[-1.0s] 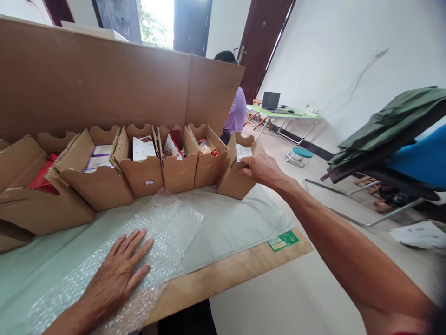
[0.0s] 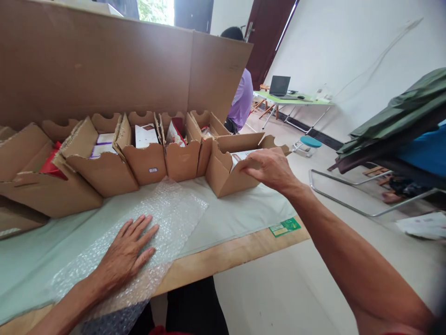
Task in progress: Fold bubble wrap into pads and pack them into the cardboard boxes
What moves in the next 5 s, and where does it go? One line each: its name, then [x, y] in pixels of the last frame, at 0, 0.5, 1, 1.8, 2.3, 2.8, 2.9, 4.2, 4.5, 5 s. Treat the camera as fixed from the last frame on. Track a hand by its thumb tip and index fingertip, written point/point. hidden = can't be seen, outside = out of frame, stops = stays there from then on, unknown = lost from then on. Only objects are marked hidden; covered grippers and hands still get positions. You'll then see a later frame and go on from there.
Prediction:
clear bubble wrap sheet: [136, 256] [138, 252] [137, 246] [135, 258] [141, 259] [145, 242] [144, 242] [141, 247] [134, 249] [140, 246]
left hand: [152, 247]/[158, 227] [150, 257]/[161, 233] [150, 258]/[162, 232] [151, 258]/[162, 233] [153, 258]/[160, 232] [150, 256]/[158, 228] [150, 254]/[157, 229] [149, 258]/[159, 234] [149, 260]/[158, 235] [72, 273]/[74, 252]
right hand: [241, 167]/[244, 165] [231, 188]/[227, 184] [182, 205]/[177, 199] [161, 198]/[153, 193] [96, 217]/[83, 209] [55, 227]/[45, 222] [19, 243]/[2, 234] [111, 195]/[107, 188] [156, 207]/[151, 200] [211, 207]/[209, 202]

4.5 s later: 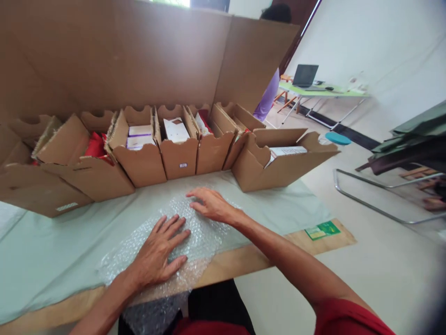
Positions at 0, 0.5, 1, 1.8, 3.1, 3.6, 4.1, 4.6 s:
clear bubble wrap sheet: [169, 247] [174, 244] [186, 239] [194, 231] [200, 223] [199, 221] stops
left hand: [183, 258]/[190, 234] [115, 266]/[113, 245] [119, 232]/[114, 235] [166, 241]/[169, 218] [143, 240]/[137, 242] [148, 224]/[139, 231] [141, 228]/[131, 219] [224, 254]/[221, 226]
right hand: [188, 206]/[181, 198] [241, 208]/[238, 203] [246, 218]/[249, 222] [229, 227]/[223, 211] [262, 230]/[256, 220] [254, 215]/[254, 214] [253, 213]/[255, 208] [255, 213]/[256, 207]

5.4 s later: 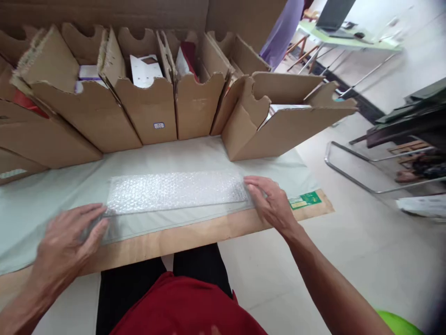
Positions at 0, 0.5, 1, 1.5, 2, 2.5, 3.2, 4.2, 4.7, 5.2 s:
clear bubble wrap sheet: [178, 191] [180, 192] [181, 231] [160, 187] [158, 188] [157, 190] [154, 199] [162, 202] [165, 217] [441, 52]
left hand: [100, 220]/[106, 209] [109, 199]/[104, 203] [172, 186]/[177, 171] [157, 218]/[143, 190] [154, 221]/[157, 218] [156, 223]/[155, 227] [144, 218]/[139, 204] [143, 203]/[141, 195] [165, 226]/[166, 214] [246, 158]/[256, 128]
right hand: [249, 185]/[240, 182] [232, 186]/[234, 187] [204, 280]/[193, 274] [176, 179]/[170, 182] [165, 198]/[168, 171] [186, 222]/[168, 210] [172, 202]/[170, 193] [165, 199]/[166, 184] [180, 229]/[184, 212] [433, 75]/[410, 71]

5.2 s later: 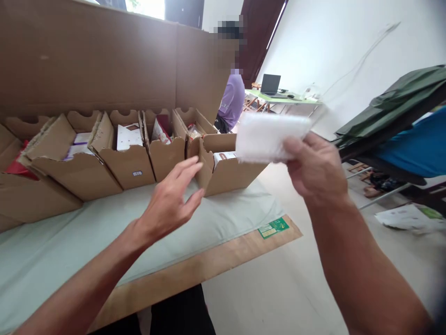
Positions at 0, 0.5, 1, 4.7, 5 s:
clear bubble wrap sheet: [272, 138] [224, 149] [214, 159] hidden hidden
cardboard box with white printed package: [230, 167] [234, 168] [230, 167] [262, 165] [241, 143]
left hand: [193, 197]/[197, 176] [213, 167]/[215, 172] [210, 170]/[216, 171] [240, 204]/[230, 174] [229, 183]/[219, 158]
right hand: [271, 148]/[268, 143] [228, 152]/[238, 149] [214, 155]/[216, 159] [252, 192]/[254, 178] [237, 167]/[235, 152]

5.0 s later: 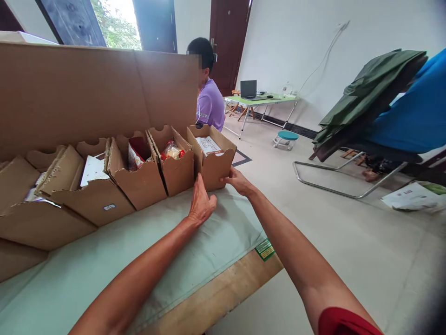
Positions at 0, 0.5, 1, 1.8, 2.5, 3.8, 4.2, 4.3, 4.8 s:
cardboard box with white printed package: [211, 157] [203, 155] [186, 146] stops
cardboard box with red and yellow snack packets: [174, 160] [174, 160] [174, 160] [255, 233] [222, 190] [223, 170] stops
left hand: [213, 199]/[200, 173] [183, 272]/[194, 239] [158, 325]/[166, 302] [163, 282]/[155, 241] [187, 248]/[172, 211] outside unknown
right hand: [219, 180]/[216, 164] [211, 174]/[207, 163] [185, 169]/[179, 156] [327, 306]/[325, 256] [240, 211]/[241, 194] unknown

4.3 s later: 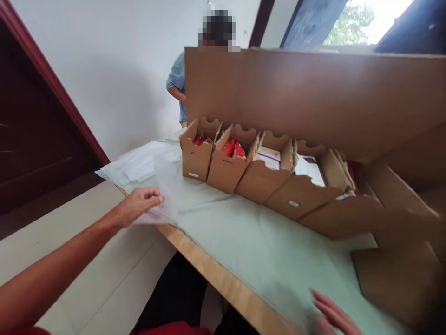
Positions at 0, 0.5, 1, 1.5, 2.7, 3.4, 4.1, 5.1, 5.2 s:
clear bubble wrap sheet: [159, 195] [277, 331] [270, 282] [301, 294] [300, 283] [259, 281] [265, 282] [276, 293] [276, 291]
left hand: [165, 196]/[162, 201] [246, 302]/[253, 293] [244, 253]/[235, 244] [228, 254]/[227, 242] [244, 283]/[241, 278] [231, 265]/[239, 244] [211, 289]/[235, 272] [211, 281]/[231, 273] [209, 283]/[232, 273]
right hand: [295, 301]/[287, 289] outside outside [354, 315]/[343, 295] outside [311, 325]/[314, 299] outside outside outside

